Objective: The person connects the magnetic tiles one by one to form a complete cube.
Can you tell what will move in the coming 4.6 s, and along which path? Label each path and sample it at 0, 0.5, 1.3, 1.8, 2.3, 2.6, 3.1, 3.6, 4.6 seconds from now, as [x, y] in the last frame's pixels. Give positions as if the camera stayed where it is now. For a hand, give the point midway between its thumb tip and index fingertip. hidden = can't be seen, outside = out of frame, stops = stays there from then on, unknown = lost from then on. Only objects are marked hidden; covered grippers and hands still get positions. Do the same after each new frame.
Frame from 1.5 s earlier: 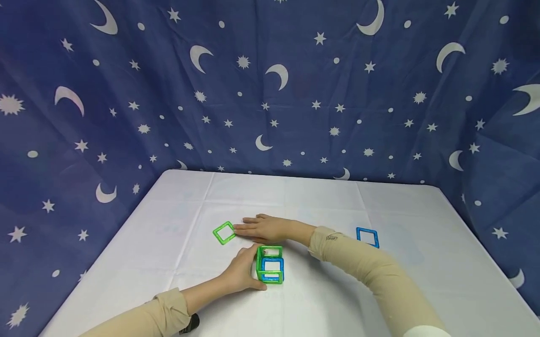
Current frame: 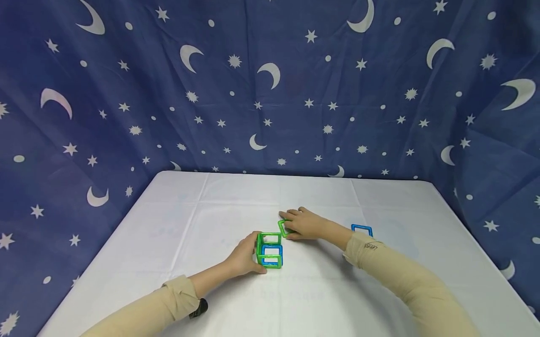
green square magnetic tile: [288, 228] [294, 227] [299, 230] [296, 234] [291, 240] stops
right hand: [286, 234] [293, 231] [296, 228] [293, 228] [289, 235] [286, 237] [285, 237] [285, 241] [283, 233]

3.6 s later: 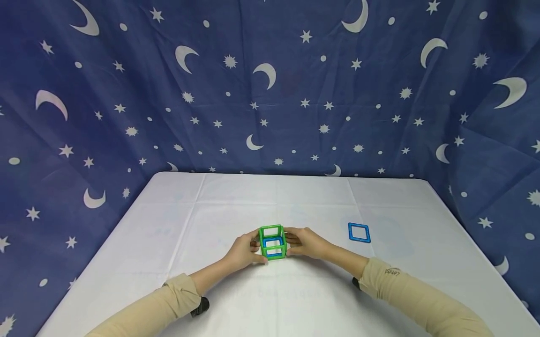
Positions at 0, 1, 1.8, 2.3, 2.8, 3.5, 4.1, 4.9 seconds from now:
left hand: [264, 243] [266, 243] [265, 243] [259, 252] [266, 260] [265, 243] stops
right hand: [282, 241] [280, 233] [283, 232] [287, 254] [284, 258] [288, 247] [285, 243] [285, 242]

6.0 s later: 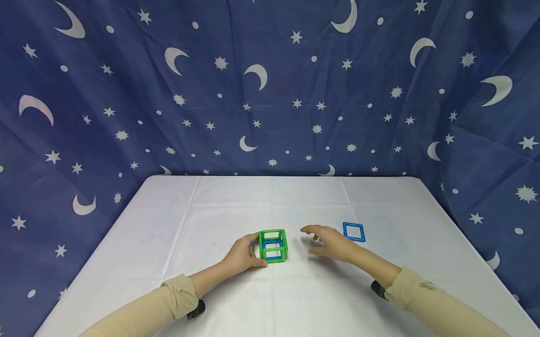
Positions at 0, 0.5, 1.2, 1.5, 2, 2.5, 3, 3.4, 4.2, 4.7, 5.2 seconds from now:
blue square magnetic tile: [354, 232] [354, 232] [353, 231] [354, 231] [353, 231] [353, 232] [337, 231] [320, 226] [291, 226] [282, 234] [280, 234]
left hand: [263, 247] [264, 248] [267, 243] [267, 243] [268, 244] [269, 243] [271, 242] stops
right hand: [304, 242] [321, 237] [344, 232] [350, 234] [351, 234] [348, 234] [334, 231] [317, 227] [287, 229] [279, 238] [276, 237]

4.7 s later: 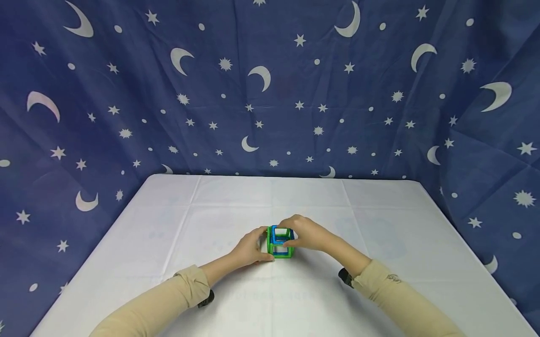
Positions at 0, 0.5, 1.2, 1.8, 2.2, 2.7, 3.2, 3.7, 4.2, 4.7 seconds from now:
left hand: [273, 243] [274, 243] [266, 240] [271, 235] [269, 234] [270, 223] [269, 234] stops
right hand: [279, 238] [277, 237] [295, 233] [290, 237] [288, 235] [293, 249] [291, 238] stops

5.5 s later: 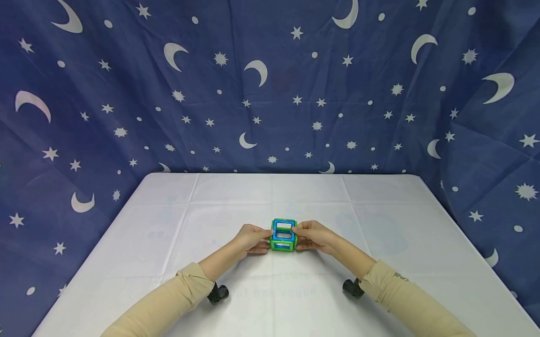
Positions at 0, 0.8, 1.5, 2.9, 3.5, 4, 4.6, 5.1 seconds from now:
right hand: [291, 232] [292, 246] [286, 228] [280, 221] [281, 221] [294, 229] [292, 229] [288, 233]

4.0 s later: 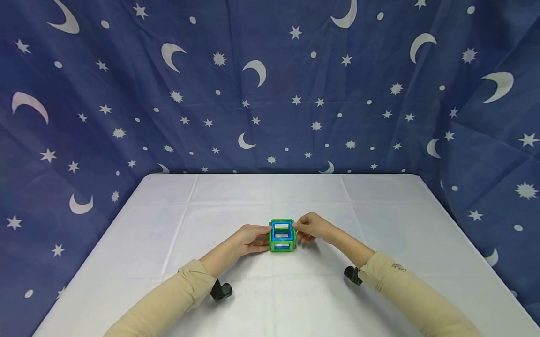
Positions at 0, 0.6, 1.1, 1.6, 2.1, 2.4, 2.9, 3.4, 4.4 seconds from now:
right hand: [294, 230] [292, 229] [288, 234] [286, 229] [276, 243] [276, 242] [275, 242] [282, 231] [291, 236]

